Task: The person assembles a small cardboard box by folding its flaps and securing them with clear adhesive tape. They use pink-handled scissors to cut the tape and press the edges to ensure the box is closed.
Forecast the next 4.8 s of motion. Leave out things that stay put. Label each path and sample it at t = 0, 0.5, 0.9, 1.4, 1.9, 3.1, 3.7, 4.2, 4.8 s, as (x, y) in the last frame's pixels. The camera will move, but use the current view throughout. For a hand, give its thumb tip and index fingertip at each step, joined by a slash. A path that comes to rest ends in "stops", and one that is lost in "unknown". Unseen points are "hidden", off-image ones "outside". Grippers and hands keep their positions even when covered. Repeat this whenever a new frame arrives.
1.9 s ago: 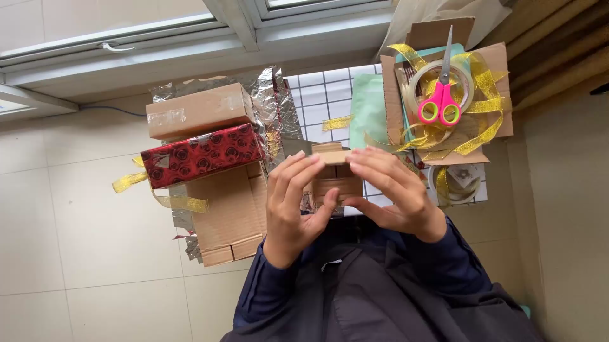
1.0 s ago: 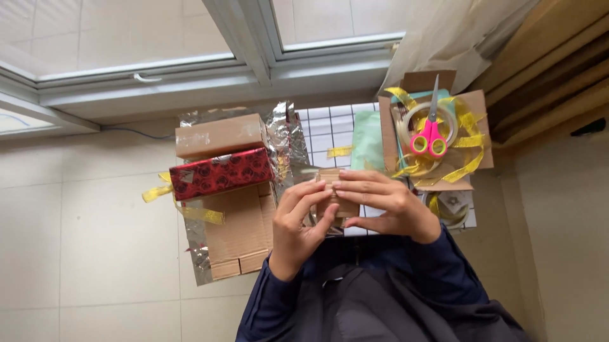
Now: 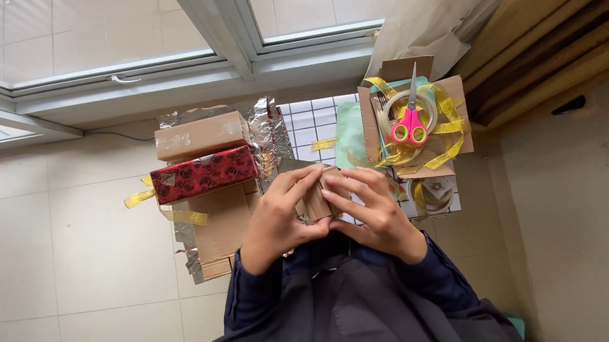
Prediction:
small cardboard box: (319, 196) (325, 177) (324, 179) (319, 174) stops
pink-handled scissors: (410, 115) (410, 115) (410, 115) (410, 115) (410, 115) (441, 123) (448, 129) (444, 138) (428, 162)
roll of clear tape: (409, 114) (409, 114) (409, 114) (409, 114) (409, 114) (409, 114) (413, 111) (417, 118) (400, 154)
left hand: (329, 218)/(322, 171) (326, 205)/(326, 148) (329, 203)/(324, 150) (380, 217)/(376, 191) (432, 162)/(430, 135) (441, 141)/(436, 119) (424, 134)/(436, 126) (423, 142)/(427, 131) (409, 176)/(400, 164)
right hand: (324, 222)/(324, 194) (329, 200)/(326, 174) (332, 199)/(321, 173) (370, 200)/(368, 171) (443, 157)/(447, 133) (448, 125)/(454, 101) (456, 130)/(462, 111) (457, 142)/(461, 120) (441, 170)/(446, 148)

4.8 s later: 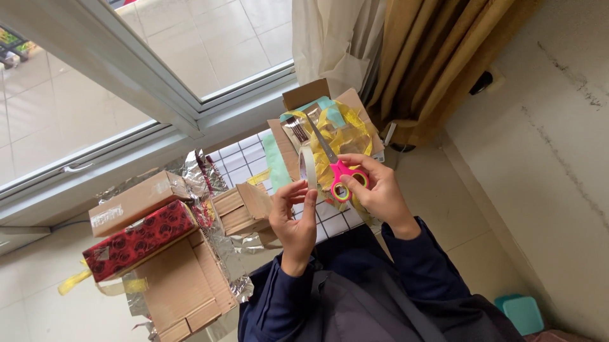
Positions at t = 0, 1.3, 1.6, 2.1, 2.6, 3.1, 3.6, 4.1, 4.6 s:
roll of clear tape: (307, 169) (312, 179) (313, 179) (321, 187) (312, 204) (291, 259) (277, 262) (276, 279) (269, 282)
left hand: (314, 188)/(302, 179) (316, 189)/(303, 181) (317, 190)/(304, 183) (323, 198)/(308, 190) (316, 232)/(308, 230) (266, 251)/(253, 251) (256, 267)/(260, 269) (268, 284)/(245, 293) (260, 292)/(258, 288)
right hand: (341, 174)/(339, 153) (336, 179)/(334, 159) (335, 175)/(335, 160) (335, 200)/(329, 192) (321, 239)/(320, 225) (320, 279)/(312, 261) (286, 263)/(282, 253) (292, 281)/(292, 271) (273, 285)/(268, 279)

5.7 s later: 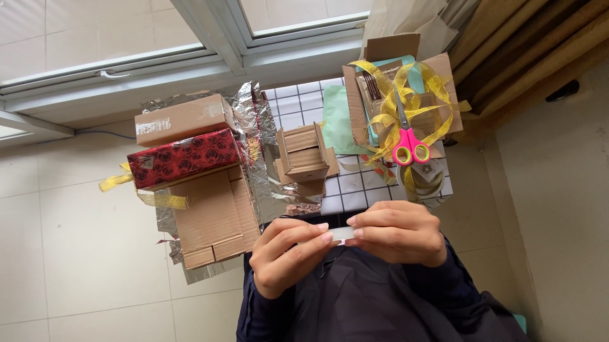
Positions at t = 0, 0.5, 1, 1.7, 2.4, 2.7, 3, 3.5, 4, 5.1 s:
roll of clear tape: (341, 234) (337, 229) (341, 234) (337, 233) (336, 235) (338, 233) (335, 237) (337, 238) (334, 245) (332, 249)
left hand: (334, 239)/(330, 234) (329, 236)/(315, 227) (343, 240)/(335, 232) (338, 237)/(330, 230) (335, 240)/(325, 227) (332, 240)/(320, 227) (337, 244)/(329, 231) (336, 249)/(322, 232) (339, 251)/(328, 239) (335, 252)/(324, 242)
right hand: (347, 242)/(355, 234) (357, 233)/(362, 226) (352, 241)/(350, 234) (348, 238)/(347, 234) (346, 243)/(358, 235) (361, 238)/(368, 234) (354, 244)/(351, 237) (365, 241)/(367, 236) (353, 254)/(352, 248) (349, 256)/(346, 249)

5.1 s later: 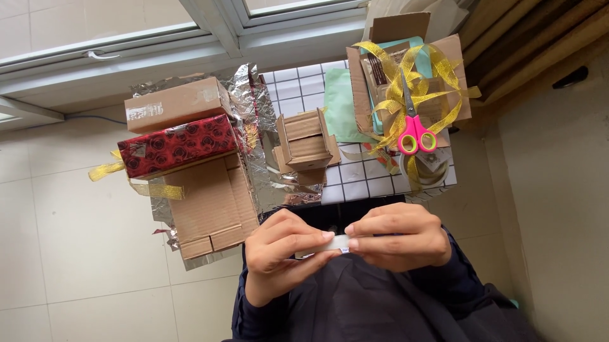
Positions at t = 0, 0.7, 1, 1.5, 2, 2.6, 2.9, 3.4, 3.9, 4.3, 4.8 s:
roll of clear tape: (337, 244) (336, 246) (334, 245) (331, 248) (334, 251) (331, 254) (331, 254) (332, 256) (332, 254) (327, 252) (325, 253)
left hand: (340, 247)/(329, 237) (338, 250)/(327, 240) (336, 249)/(325, 239) (333, 256)/(319, 244) (334, 259)/(321, 247) (335, 264)/(321, 252) (333, 263)/(319, 252) (336, 263)/(322, 253) (333, 263)/(321, 250) (331, 259)/(320, 246) (329, 259)/(318, 249)
right hand: (354, 251)/(351, 245) (353, 253)/(350, 247) (344, 248)/(342, 243) (343, 254)/(342, 247) (342, 255)/(348, 247) (341, 262)/(340, 252) (339, 262)/(342, 255) (342, 264)/(339, 256) (340, 260)/(343, 256) (338, 259)/(335, 255) (339, 260)/(336, 253)

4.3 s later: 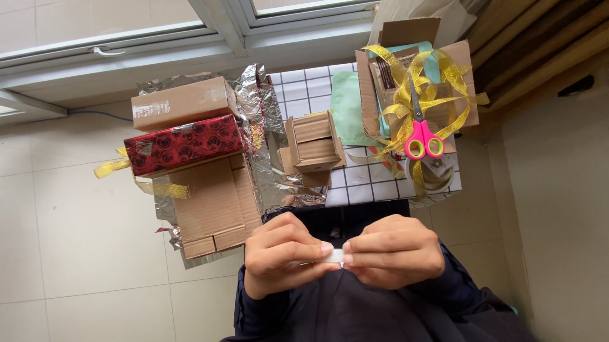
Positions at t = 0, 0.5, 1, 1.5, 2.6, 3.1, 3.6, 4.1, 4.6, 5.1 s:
roll of clear tape: (336, 256) (333, 257) (333, 262) (331, 267) (351, 283) (344, 267) (335, 215) (345, 219) (340, 226) (340, 223)
left hand: (339, 263)/(328, 250) (337, 263)/(326, 253) (338, 268)/(324, 258) (328, 292)/(327, 259) (342, 273)/(343, 269) (327, 257)/(324, 250) (312, 220)/(308, 225) (310, 226)/(308, 233) (310, 227)/(308, 232) (311, 227)/(301, 230)
right hand: (347, 263)/(344, 259) (348, 265)/(344, 257) (348, 272)/(342, 264) (348, 269)/(350, 265) (358, 272)/(354, 271) (342, 256)/(339, 248) (346, 250)/(333, 243) (349, 252)/(334, 240) (361, 248)/(337, 235) (358, 241)/(340, 231)

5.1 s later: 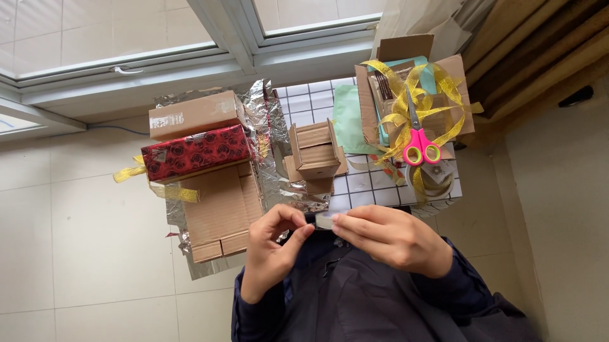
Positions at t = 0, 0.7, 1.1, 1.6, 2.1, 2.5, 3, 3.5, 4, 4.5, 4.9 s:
roll of clear tape: (339, 220) (330, 219) (331, 210) (344, 215) (348, 207) (344, 212) (354, 207) (352, 206) (358, 199) stops
left hand: (312, 226)/(303, 228) (303, 223)/(295, 225) (295, 216)/(287, 219) (297, 226)/(290, 230) (294, 221)/(284, 225) (283, 219)/(277, 224) (293, 226)/(282, 227) (283, 215)/(273, 219) (278, 212)/(268, 218) (278, 209)/(270, 213) (275, 206)/(267, 212)
right hand: (354, 236)/(338, 227) (345, 234)/(333, 225) (355, 231)/(338, 219) (357, 227)/(341, 219) (370, 221)/(354, 216) (363, 225)/(346, 216) (371, 211)/(357, 210) (378, 212)/(356, 207) (373, 205)/(356, 200) (372, 204)/(362, 203) (371, 209)/(361, 202)

